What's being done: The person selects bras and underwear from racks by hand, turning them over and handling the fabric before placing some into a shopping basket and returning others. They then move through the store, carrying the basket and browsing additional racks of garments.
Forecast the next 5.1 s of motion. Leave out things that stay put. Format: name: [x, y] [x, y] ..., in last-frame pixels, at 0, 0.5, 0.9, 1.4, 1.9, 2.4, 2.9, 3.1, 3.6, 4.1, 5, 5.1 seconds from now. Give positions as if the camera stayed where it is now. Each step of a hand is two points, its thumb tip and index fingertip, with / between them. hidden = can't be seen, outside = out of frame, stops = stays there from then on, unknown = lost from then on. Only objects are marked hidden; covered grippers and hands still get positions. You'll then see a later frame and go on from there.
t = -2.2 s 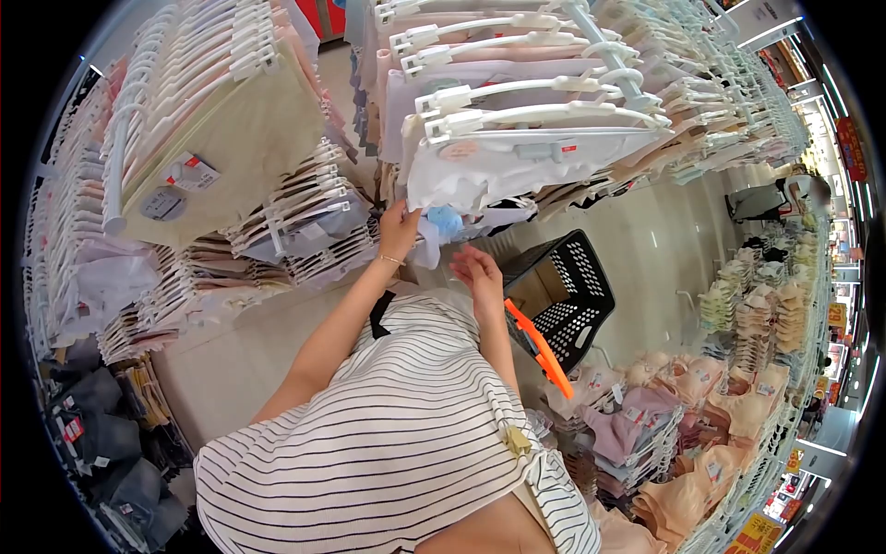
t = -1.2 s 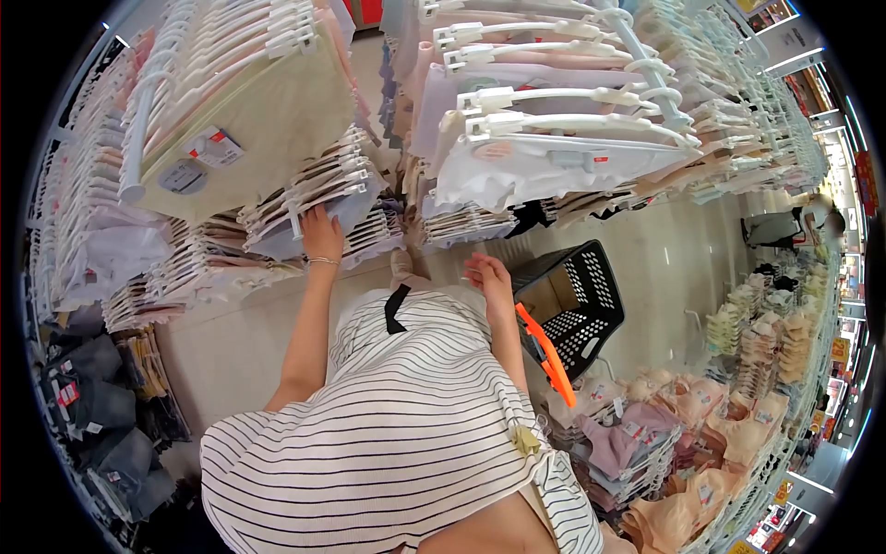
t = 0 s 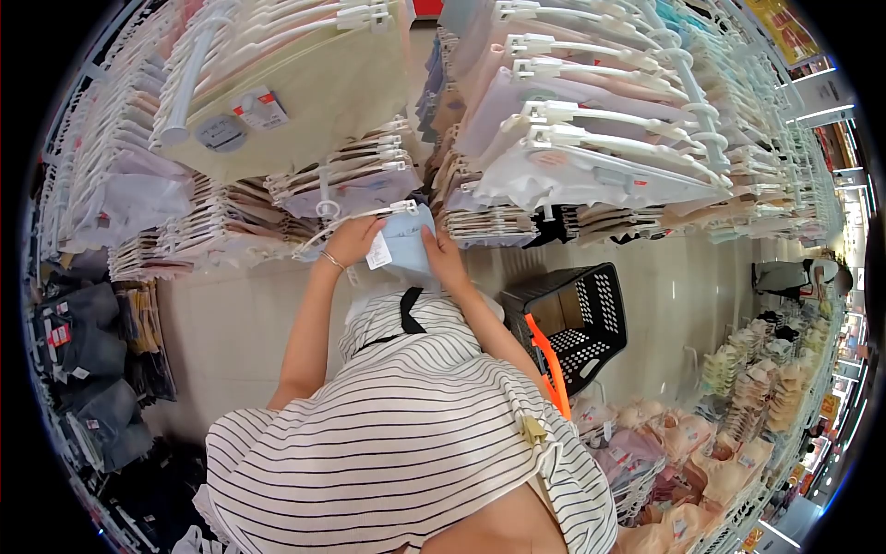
black shopping basket with orange handle: [568, 327] [568, 327] [568, 327] [591, 333] [623, 334] [664, 324] [690, 317] [744, 313] stops
light blue underwear on a hanger: [395, 241] [379, 234] [364, 209] [370, 208] [370, 208] [370, 208] [370, 208] [370, 208] hidden hidden hidden hidden
beige COSY underwear on a hanger: hidden hidden hidden [706, 200] [706, 200] [706, 200] [708, 204] [699, 215] [692, 233] [699, 235] [708, 241] [707, 243]
left hand: [383, 222]/[375, 228] [374, 211]/[365, 216] [359, 207]/[355, 196] [413, 276]/[412, 265] [535, 299]/[538, 288] [706, 251]/[710, 220] [726, 231]/[722, 213] [735, 239]/[729, 224] [726, 222]/[716, 217] [732, 240]/[730, 236] [735, 232]/[746, 238] [737, 233]/[749, 240]
right hand: [423, 230]/[421, 238] [415, 250]/[415, 241] [464, 257]/[460, 253] [544, 345]/[552, 349] [574, 334]/[580, 334] [608, 318]/[612, 314] [628, 304]/[631, 296] [708, 282]/[689, 260] [733, 276]/[724, 258] [718, 274]/[724, 268] [757, 268]/[764, 261] [764, 271]/[763, 265]

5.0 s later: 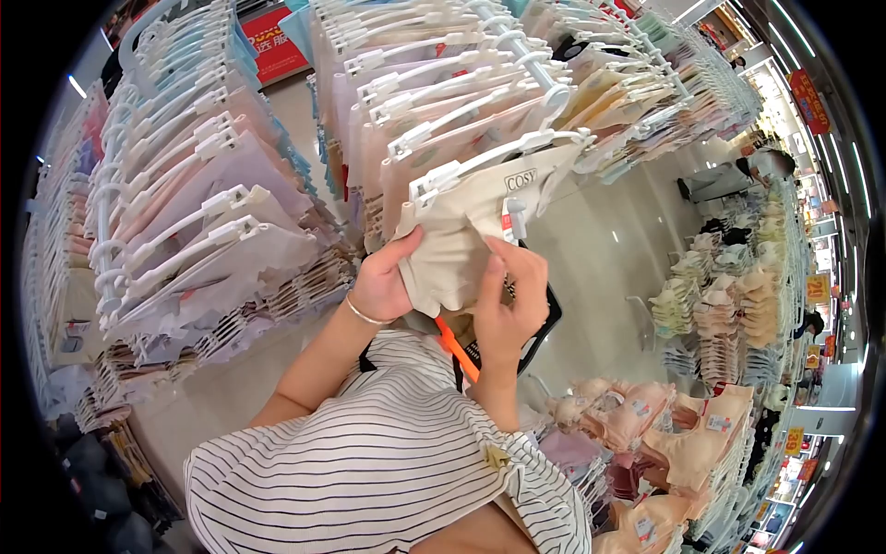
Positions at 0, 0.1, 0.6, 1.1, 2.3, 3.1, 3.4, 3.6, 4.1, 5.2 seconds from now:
beige COSY underwear on a hanger: [468, 229] [467, 233] [484, 230] [504, 233] [516, 234] [500, 237] [493, 230] [495, 229] [478, 215] [505, 166]
pale pink lace underwear on a hanger: [429, 158] [429, 158] [429, 158] [436, 194] [448, 193] [406, 213] [407, 208] [410, 206] [421, 185] [398, 209]
left hand: [409, 229]/[454, 218] [408, 231]/[455, 220] [413, 267]/[482, 267] [443, 237]/[443, 222] [421, 228]/[417, 226] [344, 209]/[388, 188] [348, 209]/[392, 190] [348, 212]/[396, 193] [389, 222]/[389, 224] [343, 224]/[375, 217]
right hand: [492, 257]/[497, 242] [510, 256]/[508, 245] [428, 307]/[487, 245] [535, 280]/[531, 250] [496, 296]/[498, 275] [489, 299]/[498, 281] [467, 292]/[466, 279] [477, 288]/[470, 279] [441, 274]/[467, 252] [426, 235]/[441, 210]

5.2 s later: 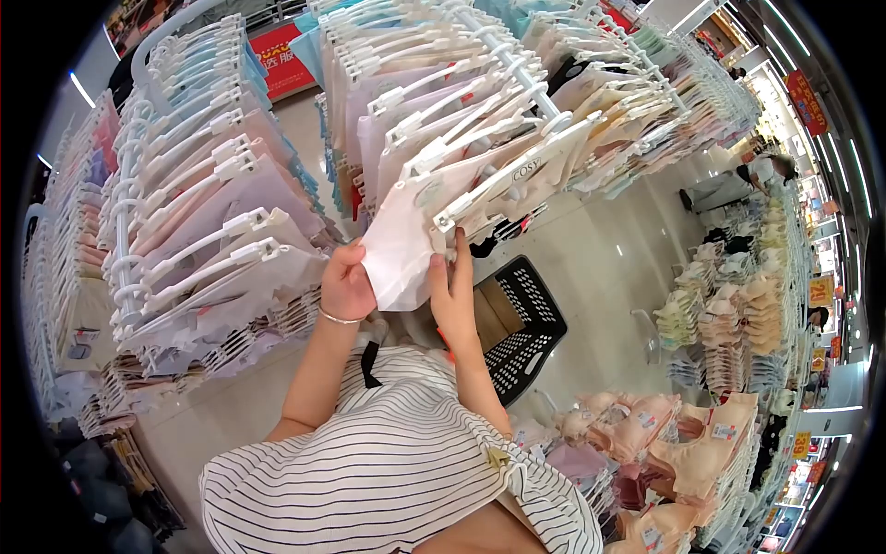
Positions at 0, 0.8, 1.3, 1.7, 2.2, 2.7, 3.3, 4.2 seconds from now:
pale pink lace underwear on a hanger: [413, 233] [411, 229] [422, 236] [425, 223] [425, 239] [423, 240] [412, 235] [432, 251]
left hand: [358, 246]/[389, 239] [360, 248]/[368, 264] [374, 253]/[401, 242] [412, 267]/[408, 245] [375, 242]/[385, 257] [376, 253]/[383, 272] [377, 258]/[384, 277] [367, 261]/[372, 267]
right hand: [437, 256]/[450, 232] [441, 282]/[421, 266] [444, 254]/[425, 240] [430, 266]/[434, 242] [472, 280]/[457, 243] [473, 273]/[453, 243] [482, 272]/[456, 250] [539, 288]/[522, 292]

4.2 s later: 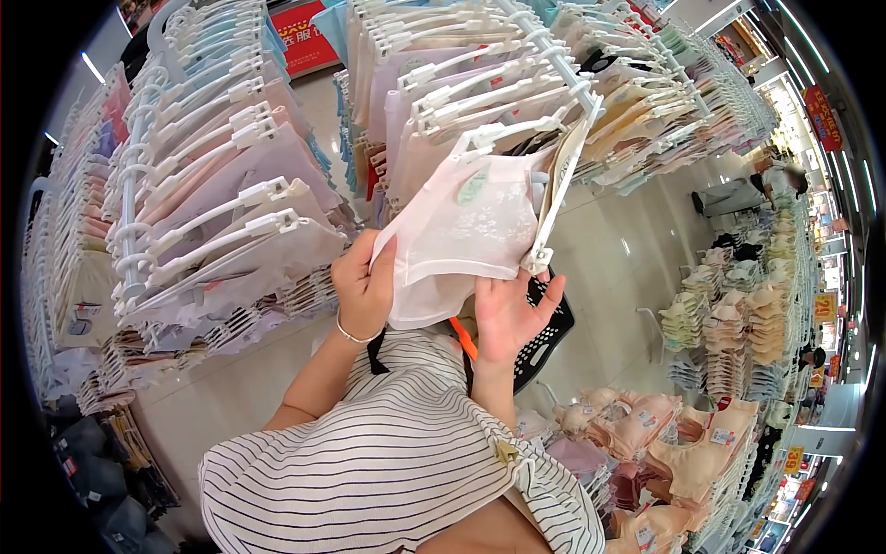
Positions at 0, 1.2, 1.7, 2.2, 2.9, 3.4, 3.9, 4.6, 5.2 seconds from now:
black shopping basket with orange handle: [540, 335] [540, 335] [540, 335] [536, 316] [570, 286] [578, 278] [581, 287] stops
pale pink lace underwear on a hanger: [457, 233] [447, 227] [427, 208] hidden hidden hidden hidden hidden hidden
left hand: [389, 239]/[394, 245] [424, 248]/[421, 244] [438, 258]/[427, 217] [444, 272]/[434, 254] [451, 241]/[445, 234] [451, 235]/[451, 229] [462, 242]/[458, 238] [470, 245]/[464, 243] [472, 245]/[464, 245]
right hand: [563, 277]/[546, 280] [467, 252]/[477, 236] [468, 311]/[472, 286] [498, 350]/[502, 359] [554, 309]/[552, 319] [568, 299]/[564, 309] [575, 297]/[571, 309] stops

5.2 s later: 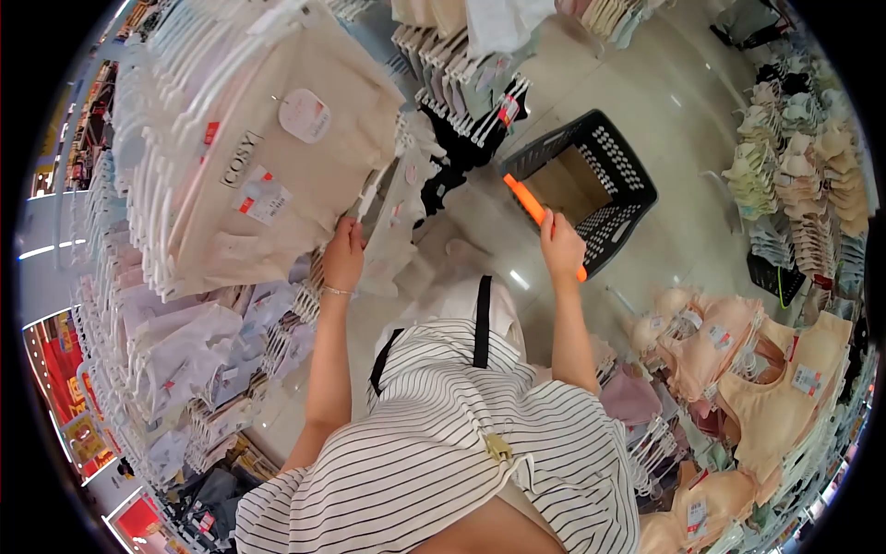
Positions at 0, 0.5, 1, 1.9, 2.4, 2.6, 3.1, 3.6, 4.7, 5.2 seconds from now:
pale gray-green underwear on a hanger: [395, 208] [430, 209] [454, 190] [447, 221] [370, 209] [361, 211] [365, 217] [366, 212] [237, 274] [237, 274]
left hand: [357, 225]/[356, 226] [383, 223]/[382, 217] [358, 204]/[356, 196] [372, 233]/[364, 233] [348, 232]/[343, 231] [336, 225]/[334, 221] [340, 215]/[339, 209] [345, 215]/[340, 202] [220, 272]/[190, 261] [223, 229]/[209, 224]
right hand: [549, 213]/[553, 228] [521, 216]/[525, 203] [455, 200]/[455, 183] [487, 208]/[483, 171] [371, 195]/[344, 172] [350, 191]/[330, 169] [336, 179]/[317, 162] [322, 182]/[314, 159] [282, 88]/outside [295, 110]/[308, 95]

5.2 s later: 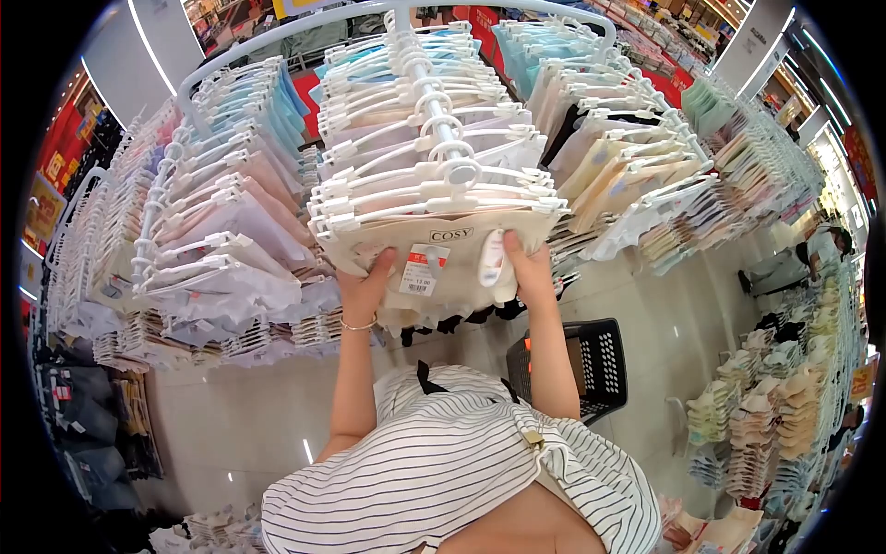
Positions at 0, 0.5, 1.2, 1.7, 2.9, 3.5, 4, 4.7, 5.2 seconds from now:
beige COSY underwear on a hanger: [446, 267] [456, 298] [458, 312] [455, 325] hidden [446, 319] [451, 310] [449, 301] [449, 299]
left hand: [390, 250]/[377, 235] [372, 282]/[366, 259] unknown
right hand: [506, 233]/[503, 222] [547, 260]/[530, 253] [510, 344]/[508, 303] [512, 358]/[514, 336] [542, 338]/[580, 305] [457, 386]/[430, 369] [479, 334]/[473, 316] [481, 322]/[473, 321] [509, 310]/[501, 307]

